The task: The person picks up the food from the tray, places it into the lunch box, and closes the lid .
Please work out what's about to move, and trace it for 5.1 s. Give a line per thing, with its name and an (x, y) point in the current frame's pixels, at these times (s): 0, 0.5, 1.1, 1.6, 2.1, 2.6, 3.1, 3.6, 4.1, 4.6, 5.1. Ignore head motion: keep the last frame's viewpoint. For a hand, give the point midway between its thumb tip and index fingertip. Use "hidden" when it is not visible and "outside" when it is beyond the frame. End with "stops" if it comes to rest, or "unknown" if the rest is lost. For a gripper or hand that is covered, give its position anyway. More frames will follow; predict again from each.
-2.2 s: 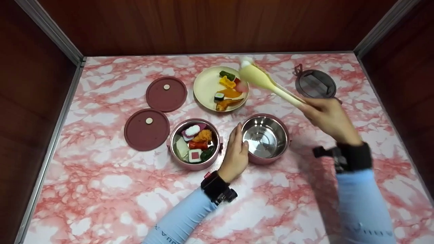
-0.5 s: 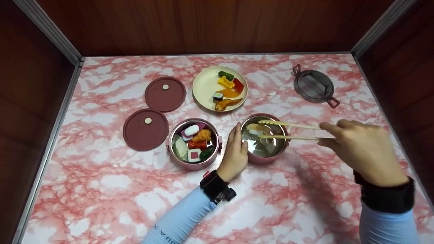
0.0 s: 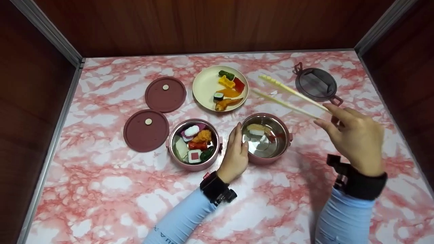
yellow tongs: (295, 100) (290, 100) (268, 104) (253, 96) (248, 94) (251, 91) (261, 93) (303, 107) (300, 135) (292, 143) (292, 144)
toy fried chicken leg: (226, 104) (226, 104) (226, 104) (226, 104) (223, 101) (221, 95) (227, 93) (261, 95) (259, 130) (253, 144) (256, 150)
right hand: (323, 111) (314, 107) (293, 107) (275, 91) (270, 88) (276, 89) (286, 92) (333, 105) (334, 133) (323, 142) (325, 142)

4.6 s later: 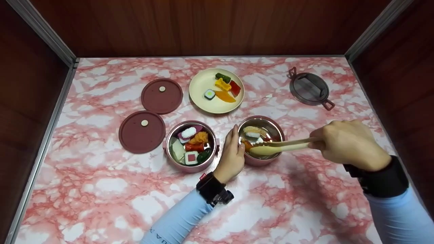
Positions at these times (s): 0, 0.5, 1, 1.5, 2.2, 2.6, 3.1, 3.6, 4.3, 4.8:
yellow tongs: (288, 145) (288, 145) (291, 143) (289, 139) (294, 137) (296, 132) (294, 98) (284, 103) (269, 100) (258, 90)
right hand: (317, 144) (319, 144) (325, 141) (321, 137) (325, 134) (326, 129) (319, 108) (306, 110) (290, 106) (283, 94)

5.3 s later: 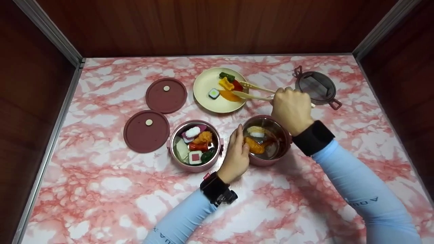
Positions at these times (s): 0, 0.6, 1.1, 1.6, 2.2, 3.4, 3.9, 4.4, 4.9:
yellow tongs: (261, 94) (262, 92) (263, 92) (263, 91) (282, 96) (306, 144) (312, 130) (310, 131) (307, 112)
red pepper piece: (237, 85) (235, 83) (235, 84) (235, 83) (243, 89) (261, 152) (269, 153) stops
right hand: (281, 99) (285, 98) (284, 97) (285, 95) (310, 101) (333, 136) (330, 121) (329, 123) (336, 110)

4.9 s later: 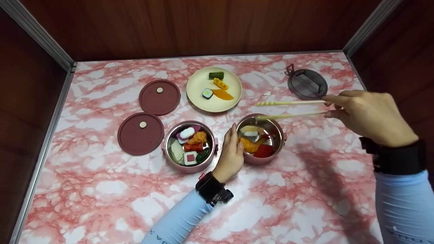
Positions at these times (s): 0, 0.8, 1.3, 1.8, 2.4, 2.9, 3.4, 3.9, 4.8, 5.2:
yellow tongs: (298, 109) (262, 88) (246, 83) (246, 84) (256, 85) (291, 103) (302, 133) (298, 135) (300, 140) (300, 144)
yellow pepper piece: (220, 84) (220, 84) (218, 81) (218, 80) (224, 77) (251, 93) (263, 120) (261, 126) (262, 127) (260, 133)
right hand: (326, 105) (284, 93) (268, 86) (268, 86) (279, 89) (318, 107) (337, 138) (328, 139) (334, 148) (334, 148)

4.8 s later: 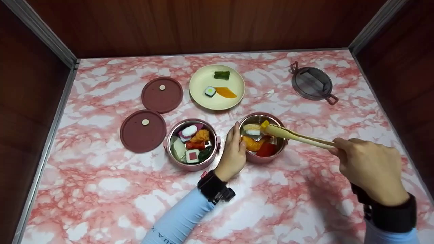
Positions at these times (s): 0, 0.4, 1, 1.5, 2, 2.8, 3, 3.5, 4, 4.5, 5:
yellow tongs: (304, 139) (303, 144) (306, 140) (309, 123) (296, 111) (256, 88) (245, 87) (233, 90) (233, 91) (251, 92) (292, 107)
yellow pepper piece: (265, 126) (263, 132) (264, 135) (269, 138) stops
toy cucumber maki roll: (210, 91) (210, 91) (210, 91) (210, 91) (210, 91) (210, 91) (210, 91) (210, 91) (208, 93) (218, 87) (254, 96)
right hand: (338, 148) (338, 148) (335, 139) (342, 129) (325, 119) (282, 88) (270, 87) (254, 89) (255, 90) (278, 94) (325, 115)

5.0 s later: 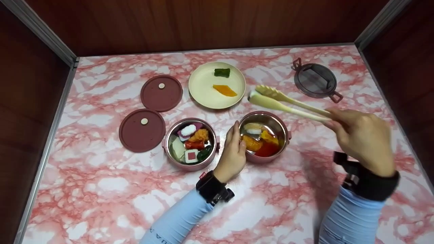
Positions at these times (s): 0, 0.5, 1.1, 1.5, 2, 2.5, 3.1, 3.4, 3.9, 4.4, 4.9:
yellow tongs: (293, 106) (305, 133) (306, 131) (305, 130) (303, 127) (296, 105) (291, 93) (273, 80) (250, 66) (246, 69) (257, 69)
toy cucumber maki roll: (254, 96) (268, 122) (269, 123) (270, 123) (272, 130) stops
right hand: (327, 114) (340, 134) (335, 138) (332, 136) (332, 132) (326, 110) (319, 99) (300, 82) (272, 64) (269, 67) (286, 71)

